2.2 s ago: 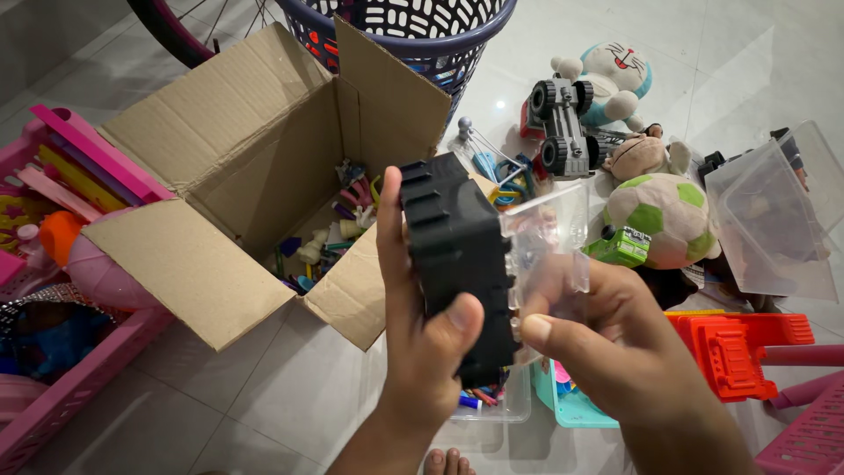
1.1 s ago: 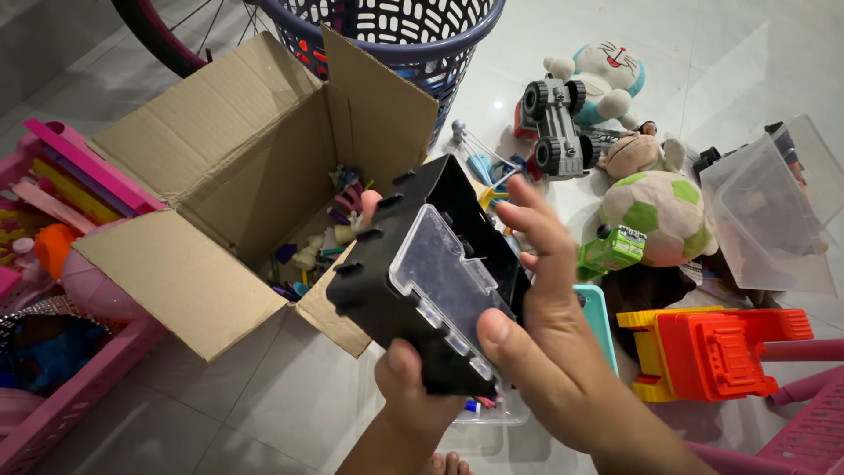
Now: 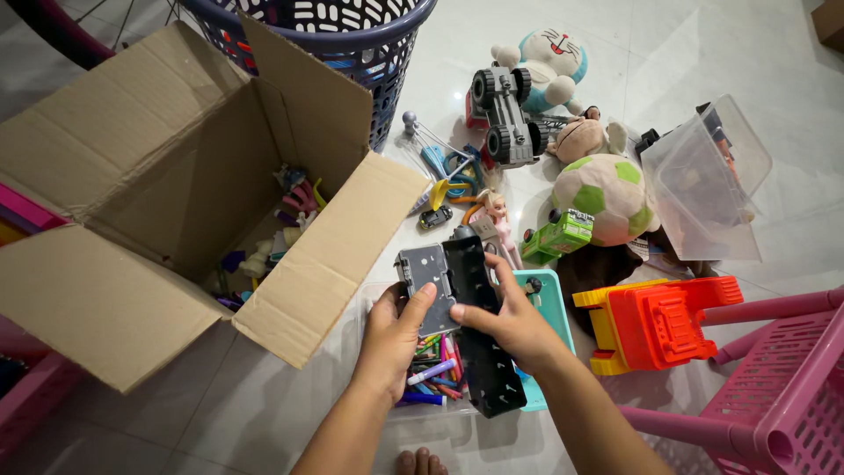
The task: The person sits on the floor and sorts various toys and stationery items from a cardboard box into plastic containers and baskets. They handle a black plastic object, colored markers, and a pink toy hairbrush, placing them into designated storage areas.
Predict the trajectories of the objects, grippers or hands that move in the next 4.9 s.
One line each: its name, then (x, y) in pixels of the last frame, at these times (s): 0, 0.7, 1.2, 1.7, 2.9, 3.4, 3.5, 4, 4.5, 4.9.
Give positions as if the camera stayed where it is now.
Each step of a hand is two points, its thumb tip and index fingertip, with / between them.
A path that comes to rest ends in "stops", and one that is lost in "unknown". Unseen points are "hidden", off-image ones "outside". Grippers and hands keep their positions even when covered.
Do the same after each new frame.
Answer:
black plastic toy with clear lid: (468, 310) (418, 189) (403, 211) (393, 254) stops
lavender marker: (431, 372) (431, 372) (431, 372) (431, 372) (431, 372) (445, 338) (438, 325) (431, 329) stops
small light blue toy piece: hidden (394, 383) (394, 383) (394, 383) (394, 383) (394, 383) (394, 383) (394, 383) (424, 353) (451, 326)
small magenta toy hairbrush: hidden (389, 359) (389, 359) (389, 359) (389, 359) (388, 346) (388, 343) (387, 330) (380, 323) hidden
left hand: (429, 287)/(433, 281) (378, 272)/(368, 269) (368, 292)/(352, 286) (369, 313)/(349, 295) (367, 356)/(368, 332) (386, 355)/(388, 349) (387, 355)/(388, 351) (383, 336)/(381, 333) (371, 325)/(367, 327) (411, 333)/(410, 322)
right hand: (454, 311)/(473, 256) (415, 198)/(444, 182) (393, 212)/(395, 199) (473, 243)/(468, 238) (443, 362)/(441, 352) (441, 341)/(446, 332) (443, 338)/(447, 323) (410, 375)/(409, 369) (411, 386)/(415, 375) (468, 342)/(478, 340)

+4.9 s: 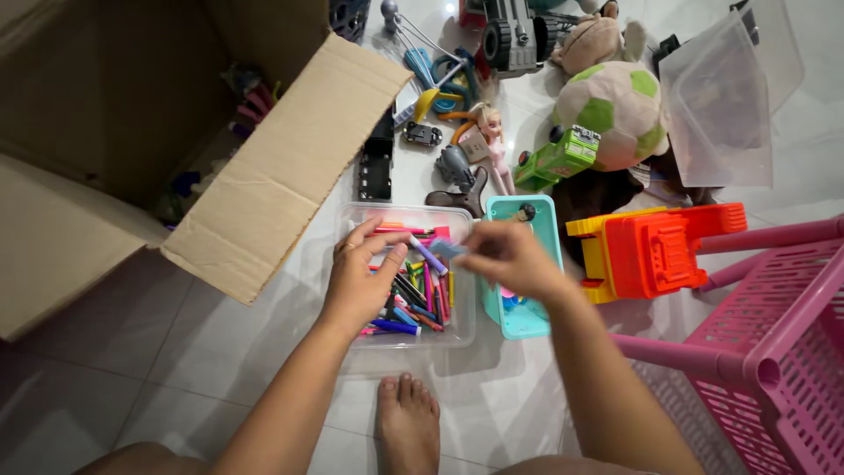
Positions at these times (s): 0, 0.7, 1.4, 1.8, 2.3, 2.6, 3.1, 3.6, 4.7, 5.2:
left hand: (400, 251)/(401, 239) (361, 281)/(359, 264) (353, 280)/(353, 257) (387, 275)/(393, 264) (371, 262)/(376, 247) (365, 262)/(367, 247) (355, 258)/(356, 245) (357, 258)/(358, 244) (358, 264)/(357, 245) (364, 267)/(360, 236)
right hand: (463, 265)/(475, 263) (406, 293)/(405, 282) (376, 302)/(379, 292) (514, 245)/(523, 239) (474, 282)/(484, 256) (404, 305)/(420, 264) (448, 251)/(452, 241) (421, 279)/(426, 260) (437, 242)/(415, 238) (399, 315)/(386, 291)

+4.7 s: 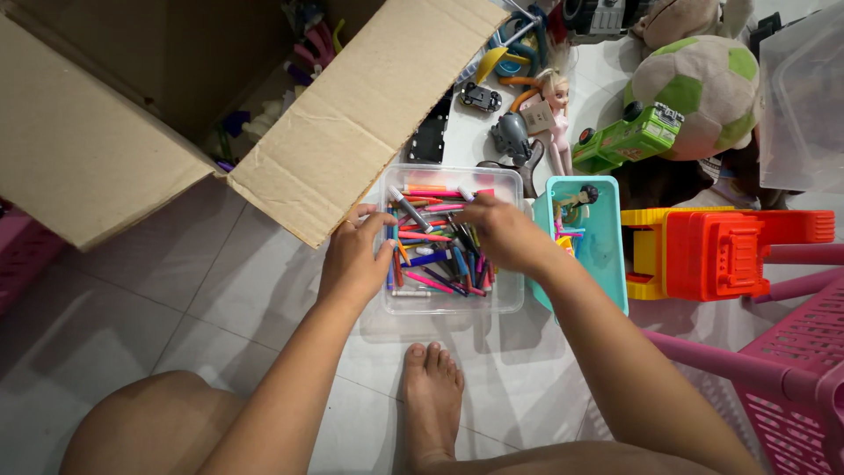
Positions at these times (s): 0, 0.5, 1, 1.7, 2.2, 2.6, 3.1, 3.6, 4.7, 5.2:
cardboard box: (191, 63) (191, 63) (191, 63) (191, 63) (191, 63) (191, 63) (191, 63) (203, 30) (315, 83) (295, 71)
clear plastic tub of markers: (451, 239) (451, 239) (451, 239) (451, 239) (451, 239) (452, 255) (435, 259) (428, 282) stops
lavender marker: (468, 195) (468, 195) (474, 214) (440, 277) stops
small pink toy block: (485, 195) (485, 195) (485, 195) (545, 213) (585, 225) (589, 272) stops
left hand: (391, 245)/(391, 225) (396, 249)/(395, 215) (406, 266)/(414, 243) (398, 260)/(397, 214) (391, 241)/(389, 201) (386, 241)/(379, 212) (384, 246)/(365, 211) (334, 187)/(283, 156) (326, 254)/(330, 237) (314, 246)/(327, 211)
right hand: (476, 231)/(453, 224) (427, 303)/(416, 276) (459, 252)/(461, 225) (484, 221)/(485, 210) (568, 233)/(591, 212) (424, 269)/(421, 244) (441, 257)/(436, 244) (366, 152)/(295, 71) (366, 100)/(345, 53) (521, 95)/(521, 76)

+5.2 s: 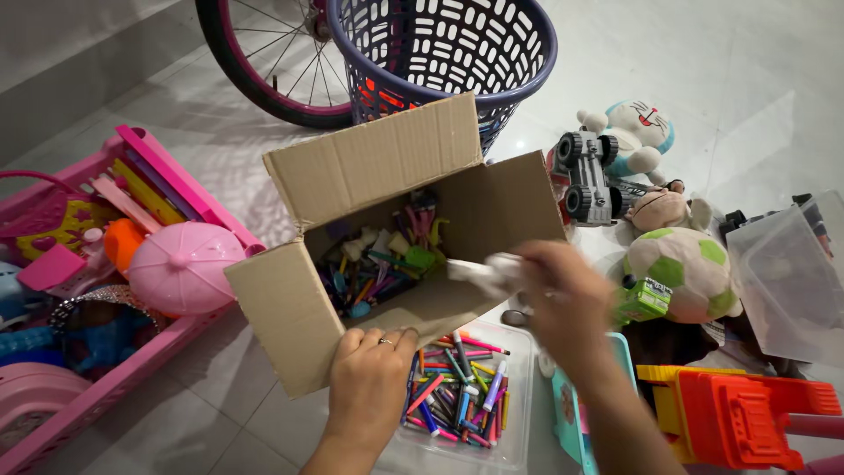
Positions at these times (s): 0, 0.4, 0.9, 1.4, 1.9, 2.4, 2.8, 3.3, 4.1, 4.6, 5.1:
cardboard box: (389, 244) (397, 239) (396, 237) (406, 269) (391, 262) (423, 265) (443, 250) (472, 279) (483, 302) (480, 297) (461, 242)
small white toy figure: (485, 273) (587, 376) hidden hidden hidden (595, 399) stops
left hand: (401, 355)/(409, 331) (409, 351)/(416, 326) (409, 346)/(416, 324) (364, 317)/(344, 306) (334, 328)/(334, 339) (377, 361)/(362, 329) (404, 362)/(397, 335) (451, 361)/(409, 305) (437, 348)/(434, 318) (446, 350)/(437, 319) (424, 352)/(419, 323)
right hand: (529, 267)/(528, 258) (613, 365)/(617, 363) (483, 271)/(523, 211) (511, 275)/(501, 258) (489, 343)/(505, 239) (514, 321)/(519, 242) (528, 300)/(517, 278) (521, 335)/(519, 311) (511, 351)/(504, 326) (513, 345)/(509, 321) (537, 302)/(540, 279)

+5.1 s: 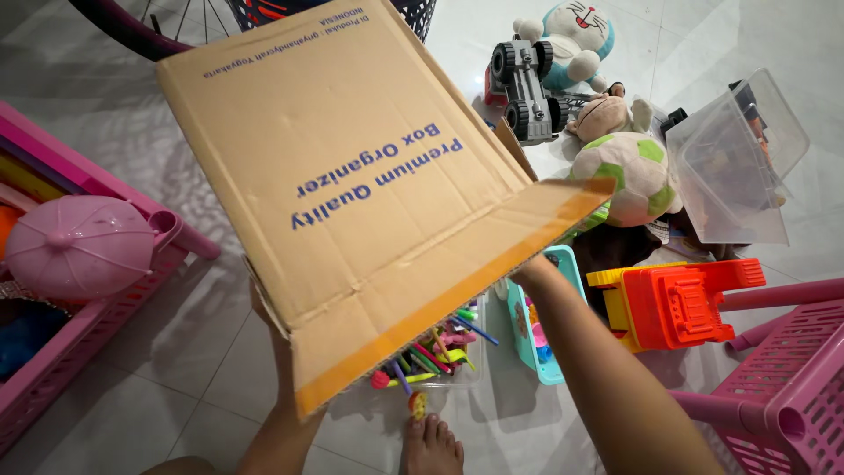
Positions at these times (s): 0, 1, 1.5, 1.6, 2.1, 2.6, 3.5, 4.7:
cardboard box: (369, 185) (184, 204) (232, 200) (235, 194) (269, 192) (260, 165) (274, 232) (274, 232)
left hand: (338, 308)/(328, 279) (158, 343)/(156, 324) (208, 305)/(204, 278) (213, 294)/(206, 265) (223, 289)/(153, 239) (221, 260)/(128, 223) (204, 366)/(94, 324) outside
right hand: (473, 237)/(475, 213) (387, 216)/(369, 197) (405, 173)/(388, 163) (393, 172)/(381, 159) (397, 205)/(408, 153) (394, 190)/(406, 141) (417, 223)/(428, 169) (459, 383)/(468, 353)

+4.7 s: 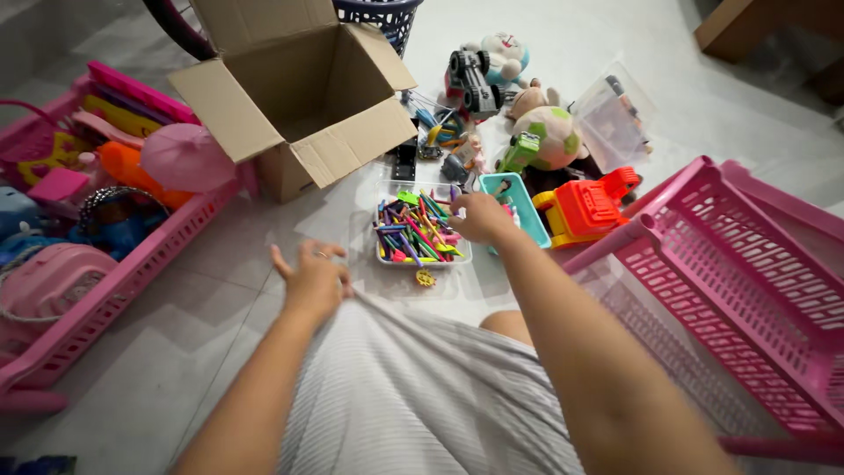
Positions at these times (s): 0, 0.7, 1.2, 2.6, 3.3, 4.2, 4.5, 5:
small yellow spotted toy: (425, 278) (425, 278) (425, 278) (518, 205) (503, 212) hidden hidden hidden
thin blue toy stick: hidden hidden hidden hidden (427, 212) (542, 184) hidden hidden
left hand: (348, 304)/(347, 296) (401, 200)/(401, 193) (399, 209)/(401, 221) (409, 195)/(411, 192) (401, 213)/(402, 213) (400, 201)/(401, 197) (398, 201)/(399, 195) (402, 207)/(392, 190)
right hand: (449, 227)/(453, 215) (449, 222)/(451, 217) (449, 223)/(444, 210) (506, 203)/(512, 196) (422, 217)/(425, 209) (552, 185)/(549, 186) (540, 201)/(544, 200) (472, 194)/(471, 174)

